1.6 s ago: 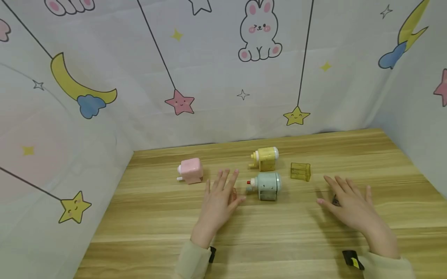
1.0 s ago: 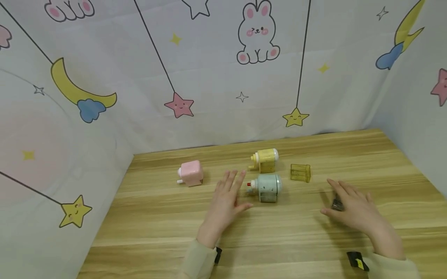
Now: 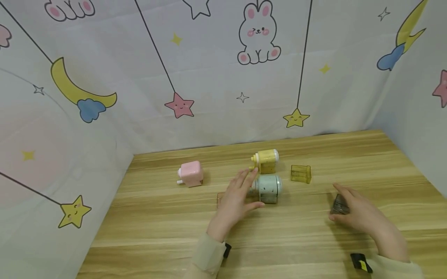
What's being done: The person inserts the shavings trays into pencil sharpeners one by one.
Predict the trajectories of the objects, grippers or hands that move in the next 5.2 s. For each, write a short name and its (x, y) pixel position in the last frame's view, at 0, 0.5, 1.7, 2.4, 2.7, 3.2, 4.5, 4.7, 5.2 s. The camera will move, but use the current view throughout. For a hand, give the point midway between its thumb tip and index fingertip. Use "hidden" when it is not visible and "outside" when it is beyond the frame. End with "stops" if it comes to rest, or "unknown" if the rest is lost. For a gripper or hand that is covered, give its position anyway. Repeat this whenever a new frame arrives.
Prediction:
pale green pencil sharpener: (267, 188) (267, 188) (268, 187) (268, 188) (271, 188) (275, 190) (283, 191) (284, 191) (287, 191)
smoky gray shavings tray: (341, 205) (341, 205) (343, 207) (343, 207) (340, 207) (338, 207) (329, 206) (328, 206) (323, 204)
left hand: (256, 186) (262, 184) (269, 182) (269, 185) (270, 186) (275, 188) (282, 190) (283, 190) (286, 190)
right hand: (324, 199) (330, 202) (337, 207) (337, 207) (336, 207) (333, 206) (324, 205) (322, 205) (317, 204)

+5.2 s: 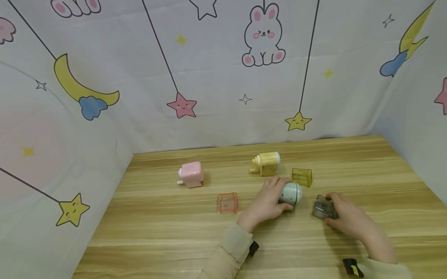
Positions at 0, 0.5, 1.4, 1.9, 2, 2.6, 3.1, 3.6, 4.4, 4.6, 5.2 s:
pale green pencil sharpener: (288, 194) (291, 195) (293, 195) (295, 195) stops
smoky gray shavings tray: (325, 208) (322, 208) (318, 207) (315, 206) stops
left hand: (287, 193) (289, 193) (291, 193) (293, 193) (293, 193) stops
right hand: (319, 208) (317, 207) (312, 205) (309, 205) (309, 205) (306, 204) (305, 204) stops

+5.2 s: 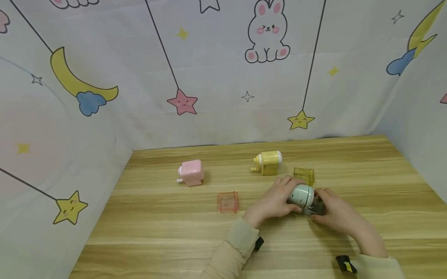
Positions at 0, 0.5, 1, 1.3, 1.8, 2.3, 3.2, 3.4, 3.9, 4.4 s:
right hand: (305, 203) (301, 202) (300, 203) (299, 202) (298, 202) (297, 202) (296, 202) (295, 202) (295, 197) (295, 197)

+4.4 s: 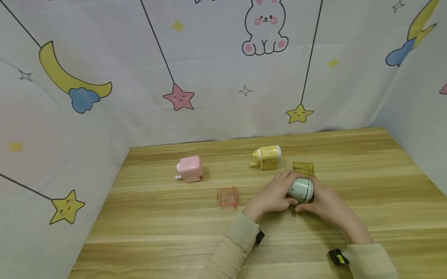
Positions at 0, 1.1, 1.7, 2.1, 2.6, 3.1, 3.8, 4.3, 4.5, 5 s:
left hand: (295, 189) (294, 185) (293, 187) (290, 186) (281, 185) (273, 183) (256, 177) (244, 173) (239, 172) (228, 168)
right hand: (294, 192) (293, 192) (294, 185) (292, 183) (290, 180) (287, 179) (281, 181) (275, 182) (273, 183) (265, 183)

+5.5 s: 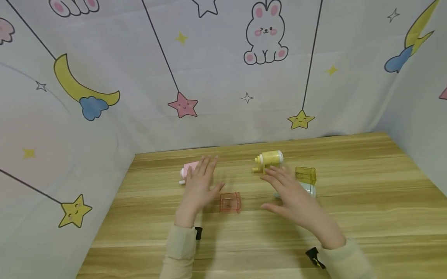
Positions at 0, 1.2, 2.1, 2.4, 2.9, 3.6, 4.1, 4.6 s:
pink pencil sharpener: (191, 171) (191, 171) (195, 173) (195, 172) (196, 172) (198, 175) (199, 178) (200, 181)
left hand: (217, 169) (199, 171) (197, 170) (197, 170) (198, 170) (200, 172) (201, 176) (203, 180)
right hand: (256, 190) (236, 199) (231, 199) stops

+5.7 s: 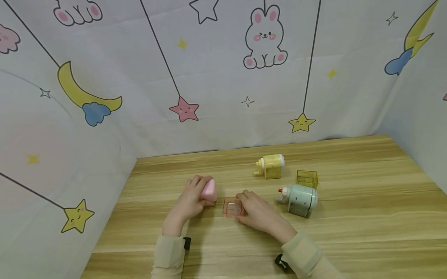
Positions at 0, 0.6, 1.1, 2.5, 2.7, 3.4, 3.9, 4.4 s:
pink pencil sharpener: (206, 191) (210, 194) (213, 196) (219, 198) (219, 199) (224, 200) stops
left hand: (209, 189) (213, 192) (215, 194) (220, 197) (222, 198) (226, 199) stops

